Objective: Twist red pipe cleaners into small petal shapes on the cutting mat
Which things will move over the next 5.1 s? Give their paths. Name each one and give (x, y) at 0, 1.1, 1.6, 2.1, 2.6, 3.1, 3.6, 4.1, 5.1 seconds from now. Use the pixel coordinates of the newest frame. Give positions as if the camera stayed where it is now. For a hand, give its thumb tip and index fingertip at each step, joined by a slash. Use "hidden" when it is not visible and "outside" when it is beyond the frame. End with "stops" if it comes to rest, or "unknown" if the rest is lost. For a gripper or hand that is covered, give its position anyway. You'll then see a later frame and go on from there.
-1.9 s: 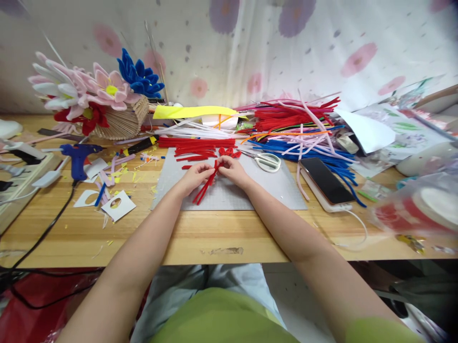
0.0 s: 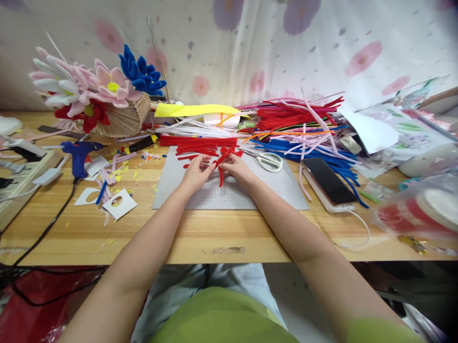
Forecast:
bunch of short red pipe cleaners: (218, 164) (205, 172) (215, 172) (211, 169) (208, 165) (210, 164) (210, 168) (212, 165) (218, 165)
left hand: (214, 165)/(212, 161) (202, 152)/(198, 159) (219, 168)/(216, 170) (212, 160)/(207, 162) (210, 156)/(204, 160) (211, 163)/(210, 163) (215, 164)/(211, 165) (215, 159)/(216, 164) (219, 165)/(220, 172)
right hand: (217, 166)/(219, 160) (211, 178)/(208, 164) (217, 169)/(215, 157) (210, 170)/(211, 158) (206, 166)/(209, 171) (210, 171)/(213, 175) (210, 175)/(211, 181) (209, 169)/(210, 172) (218, 156)/(217, 163)

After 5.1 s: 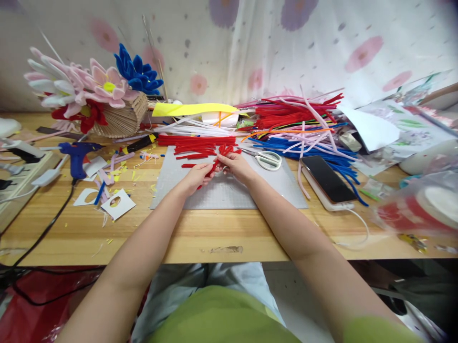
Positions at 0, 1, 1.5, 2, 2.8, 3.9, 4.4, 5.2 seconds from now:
left hand: (217, 165)/(218, 171) (217, 160)/(216, 171) (211, 156)/(214, 167) (208, 156)/(209, 166) (215, 162)/(218, 169) (213, 164)/(215, 166) (215, 162)/(215, 166) (216, 166)/(214, 169)
right hand: (216, 156)/(215, 163) (224, 148)/(229, 152) (230, 142)/(232, 145) (229, 144)/(234, 149) (216, 153)/(222, 160) (213, 159)/(219, 161) (215, 157)/(220, 159) (215, 160)/(219, 163)

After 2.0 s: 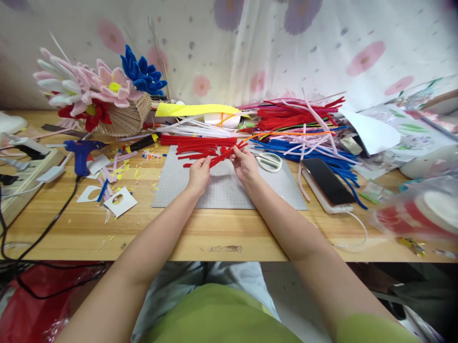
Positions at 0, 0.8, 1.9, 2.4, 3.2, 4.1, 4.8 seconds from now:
bunch of short red pipe cleaners: (221, 158) (213, 169) (215, 166) (218, 159) (215, 162) (214, 170) (206, 169)
left hand: (210, 156)/(210, 166) (216, 162)/(219, 169) (215, 164)/(217, 166) (217, 162)/(216, 166) (218, 166)/(215, 169) (221, 165)/(216, 166) (208, 159)/(205, 162)
right hand: (230, 145)/(236, 150) (218, 154)/(223, 160) (214, 159)/(220, 162) (216, 157)/(221, 159) (216, 160)/(220, 163) (217, 160)/(221, 164) (204, 166)/(210, 168)

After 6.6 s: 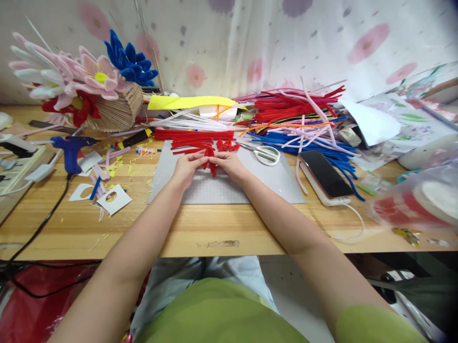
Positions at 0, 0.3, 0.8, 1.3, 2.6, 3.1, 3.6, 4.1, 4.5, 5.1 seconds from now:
bunch of short red pipe cleaners: (210, 161) (211, 162) (212, 166) (219, 171) (210, 165) (209, 163) (208, 161) (207, 158) (209, 161) (209, 164)
left hand: (211, 159)/(205, 157) (214, 162)/(201, 157) (206, 160)/(205, 163) (216, 168)/(211, 172) (213, 158)/(208, 164) (211, 155)/(204, 163) (208, 153)/(202, 160) (203, 149)/(201, 154) (210, 152)/(207, 156) (214, 165)/(213, 152)
right hand: (208, 159)/(207, 160) (209, 159)/(209, 161) (208, 166)/(211, 167) (214, 166)/(215, 171) (210, 163)/(213, 170) (208, 163)/(209, 172) (212, 156)/(218, 164) (206, 159)/(210, 167) (207, 163)/(210, 167) (211, 159)/(213, 162)

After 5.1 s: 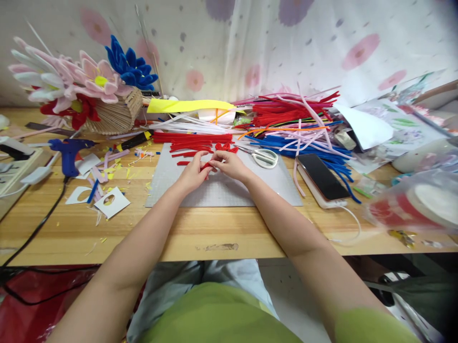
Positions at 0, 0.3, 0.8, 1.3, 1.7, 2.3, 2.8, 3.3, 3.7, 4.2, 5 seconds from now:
bunch of short red pipe cleaners: (208, 167) (207, 170) (211, 167) (210, 164) (209, 170) (213, 168) (212, 168) (215, 167) (213, 165) (213, 163) (218, 157)
left hand: (213, 168)/(212, 155) (213, 166)/(214, 174) (215, 163)/(211, 171) (214, 160)/(211, 167) (216, 163)/(215, 170) (217, 169)/(216, 171) (215, 171)/(216, 173) (215, 167)/(220, 169) (214, 169)/(217, 171) (215, 168)/(216, 171) (213, 169)/(208, 159)

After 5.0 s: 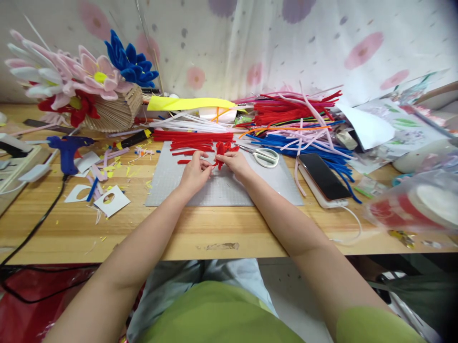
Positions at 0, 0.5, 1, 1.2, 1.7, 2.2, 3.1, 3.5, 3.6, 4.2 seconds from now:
bunch of short red pipe cleaners: (219, 156) (217, 157) (217, 155) (216, 155) (213, 155) (211, 155) stops
left hand: (214, 168)/(209, 158) (214, 157)/(214, 162) (213, 165)/(216, 165) (213, 165)/(215, 165) (210, 162)/(213, 162) (215, 164)/(213, 168) (212, 161)/(213, 160) stops

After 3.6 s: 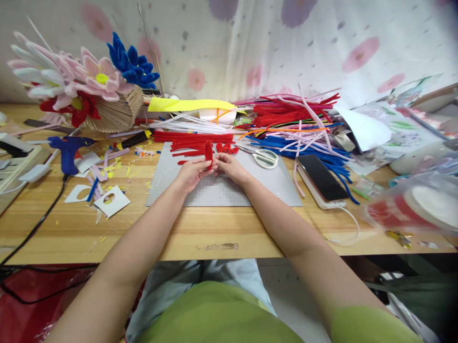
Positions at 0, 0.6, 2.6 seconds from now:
bunch of short red pipe cleaners: (209, 153) (209, 153) (218, 159)

